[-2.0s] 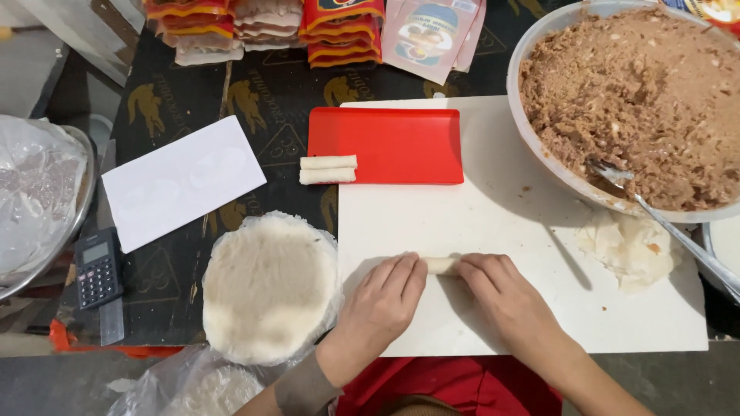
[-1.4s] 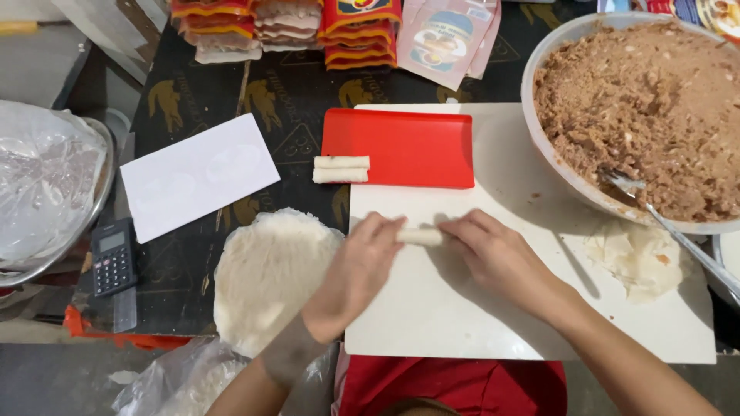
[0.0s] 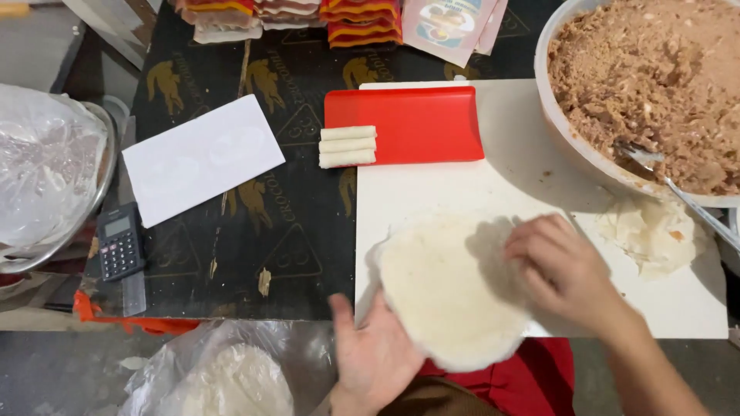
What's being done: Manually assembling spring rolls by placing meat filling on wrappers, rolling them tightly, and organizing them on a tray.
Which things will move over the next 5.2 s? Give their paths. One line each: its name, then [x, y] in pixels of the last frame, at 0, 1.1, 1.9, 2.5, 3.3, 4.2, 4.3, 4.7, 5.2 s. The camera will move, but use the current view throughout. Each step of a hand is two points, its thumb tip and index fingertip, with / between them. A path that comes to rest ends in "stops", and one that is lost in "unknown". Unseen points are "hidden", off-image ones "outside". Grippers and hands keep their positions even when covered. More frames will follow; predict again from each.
stack of round wrappers: [453, 289] [462, 296] [315, 262] stops
thin spring roll wrapper: hidden hidden [460, 269] [455, 280] [454, 298] [483, 284] [483, 279] [481, 282] [467, 294]
left hand: [331, 296]/[415, 253] [438, 277]/[442, 276] [386, 273]/[434, 257] [404, 285]/[405, 288] [401, 292]/[404, 274] [451, 274]/[440, 249] [453, 300]/[435, 256] [457, 305]/[471, 310] [468, 319]/[478, 331]
right hand: [531, 261]/[514, 259] [467, 283]/[477, 286] [448, 374]/[462, 352] [472, 272]/[474, 277] [486, 262]/[490, 257] [591, 272]/[594, 230] [638, 287]/[649, 256] unknown

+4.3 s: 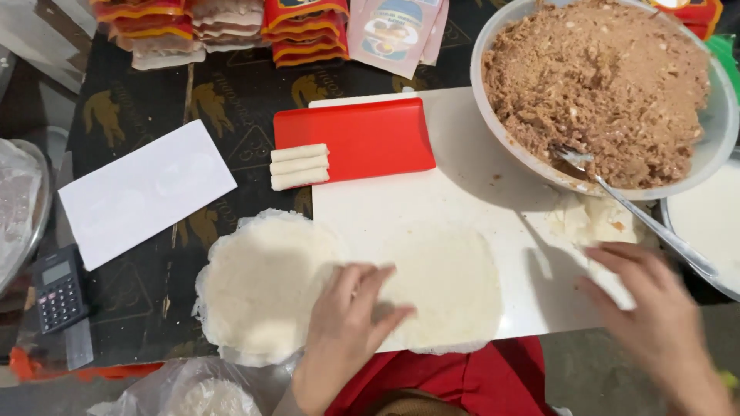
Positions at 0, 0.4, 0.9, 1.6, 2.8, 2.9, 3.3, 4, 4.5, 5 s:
thin spring roll wrapper: [438, 287] [438, 290] [425, 303] [419, 306] [426, 317] stops
metal fork: [635, 209] [635, 209] [635, 209] [635, 209] [616, 191] [620, 194] [635, 190] [656, 186] [636, 181] [489, 314]
left hand: [411, 310]/[391, 269] [417, 315]/[430, 319] [428, 328]/[438, 339] [422, 345]/[421, 354] [430, 338]/[434, 345] [430, 338]/[434, 344] [422, 328]/[432, 337] [423, 328]/[433, 336] [424, 330]/[430, 340] [442, 337]/[450, 335]

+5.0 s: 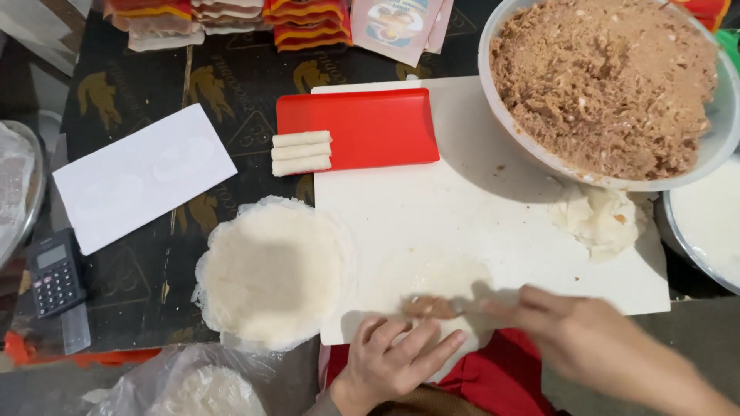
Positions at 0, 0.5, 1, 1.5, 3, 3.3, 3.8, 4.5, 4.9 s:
thin spring roll wrapper: [431, 304] [434, 303] [431, 304] [439, 290] [445, 286] [428, 285] [428, 276] [426, 269] [432, 251]
metal fork: [495, 307] [518, 333] [522, 325] [660, 166] [635, 195] stops
left hand: [447, 329]/[456, 327] [408, 331]/[410, 316] [428, 335]/[433, 338] [452, 313]/[426, 304] [430, 321]/[436, 318] [429, 325]/[430, 317] [430, 301]/[419, 289] [395, 280]/[405, 268] [430, 283]/[419, 234]
right hand: [534, 332]/[484, 303] [579, 364]/[512, 324] [584, 352]/[521, 317] [679, 206]/[678, 204] [487, 336]/[473, 305] [458, 350]/[444, 324] [452, 305]/[439, 286] [456, 292]/[445, 262] [433, 292]/[438, 229]

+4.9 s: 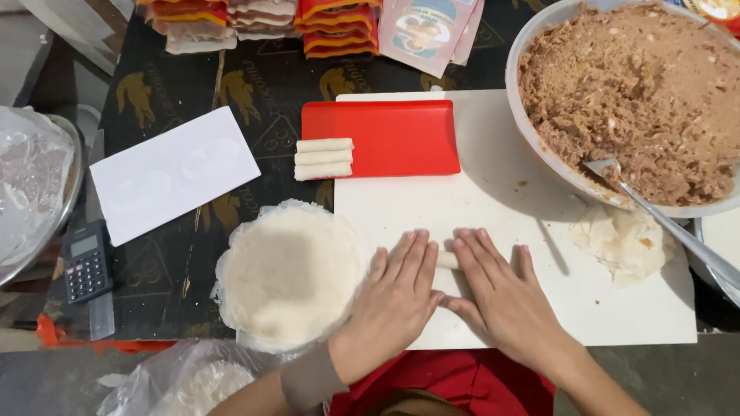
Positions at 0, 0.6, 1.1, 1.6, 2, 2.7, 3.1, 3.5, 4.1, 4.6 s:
stack of round wrappers: [293, 276] [293, 276] [293, 276] [297, 274] [415, 294] [269, 261] stops
thin spring roll wrapper: [446, 261] [395, 221] [323, 132] stops
thin spring roll wrapper: hidden hidden hidden hidden hidden [466, 402] [461, 295] [453, 297] [450, 316] [449, 317]
left hand: [444, 294]/[434, 244] [373, 232]/[381, 205] [273, 117]/[277, 112] [415, 393]/[430, 339] [329, 296]/[334, 254] [488, 307]/[463, 163] [429, 287]/[414, 249] [415, 320]/[435, 318] [439, 338]/[455, 347] [460, 347]/[457, 354]
right hand: [446, 303]/[454, 240] [428, 222]/[413, 205] [349, 139]/[327, 123] [357, 294]/[345, 294] [468, 342]/[472, 352] outside [538, 282]/[543, 215] [738, 324]/outside [609, 326]/[638, 274] [463, 317]/[426, 267]

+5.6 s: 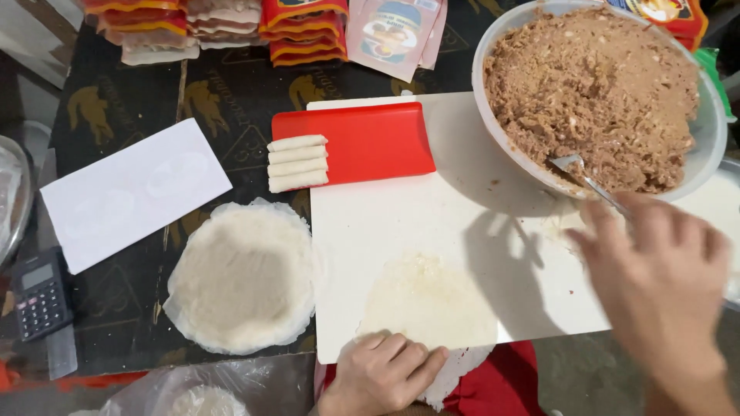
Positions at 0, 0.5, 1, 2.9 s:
thin spring roll wrapper: [429, 324] [432, 322] [429, 322] [435, 298]
metal fork: [624, 211] [597, 160] [619, 205] [646, 187]
left hand: [436, 342]/[438, 355] [436, 340]/[442, 352] [431, 331]/[432, 347] [443, 323]/[426, 311]
right hand: [566, 229]/[588, 199] [640, 199]/[602, 154] [613, 223]/[599, 207] [652, 203]/[645, 197]

